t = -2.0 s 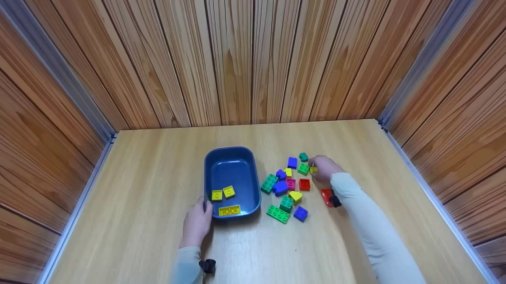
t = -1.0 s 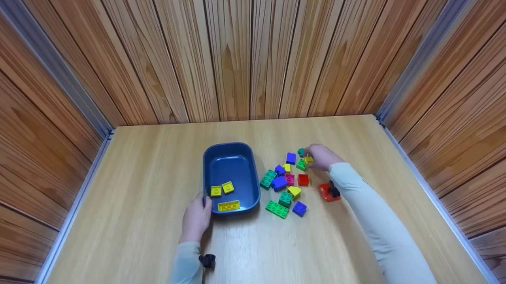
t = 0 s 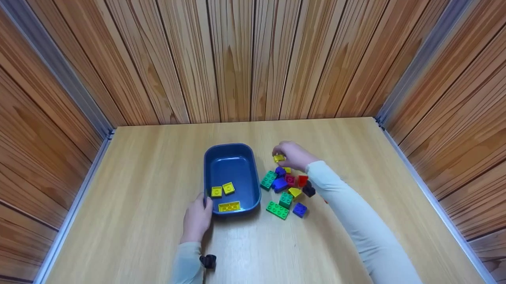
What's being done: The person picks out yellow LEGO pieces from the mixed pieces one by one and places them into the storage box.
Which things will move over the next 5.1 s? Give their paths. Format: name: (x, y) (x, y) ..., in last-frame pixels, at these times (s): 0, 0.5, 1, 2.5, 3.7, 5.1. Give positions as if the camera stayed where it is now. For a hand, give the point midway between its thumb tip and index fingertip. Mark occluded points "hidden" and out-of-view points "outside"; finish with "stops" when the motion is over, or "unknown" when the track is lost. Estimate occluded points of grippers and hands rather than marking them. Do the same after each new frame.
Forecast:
small yellow LEGO brick: (279, 158) (254, 160) (234, 180) (231, 197) stops
right hand: (278, 161) (253, 164) (234, 183) (239, 190) (286, 168) (286, 170)

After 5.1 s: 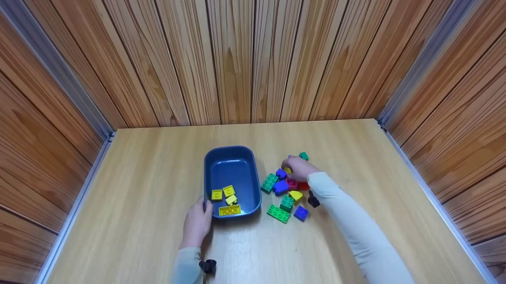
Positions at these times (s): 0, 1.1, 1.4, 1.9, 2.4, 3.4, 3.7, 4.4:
small yellow LEGO brick: (288, 170) (291, 171) (291, 171) (289, 167) (271, 169) (235, 176) (224, 189) (218, 197)
right hand: (287, 173) (289, 175) (290, 174) (287, 171) (270, 172) (234, 180) (224, 192) (219, 199)

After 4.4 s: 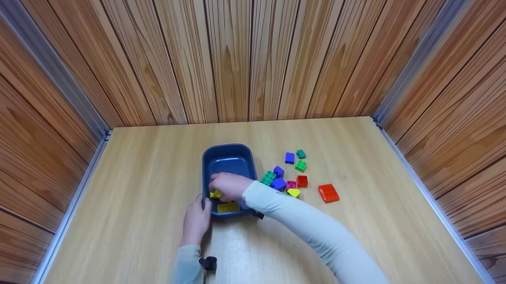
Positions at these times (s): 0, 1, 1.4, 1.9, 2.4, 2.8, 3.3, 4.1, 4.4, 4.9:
right hand: (218, 197) (224, 194) (237, 183) (262, 174) (282, 173) (295, 177) (302, 186) (295, 196) stops

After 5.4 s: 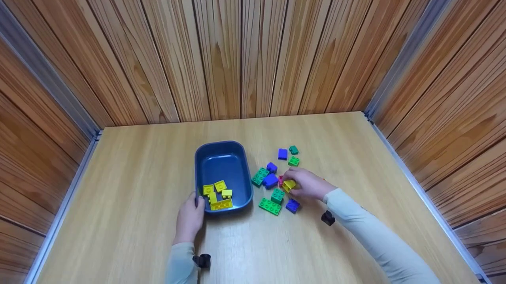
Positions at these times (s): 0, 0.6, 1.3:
sloped yellow LEGO brick: (289, 185) (279, 170) (248, 158)
right hand: (289, 187) (278, 174) (249, 160)

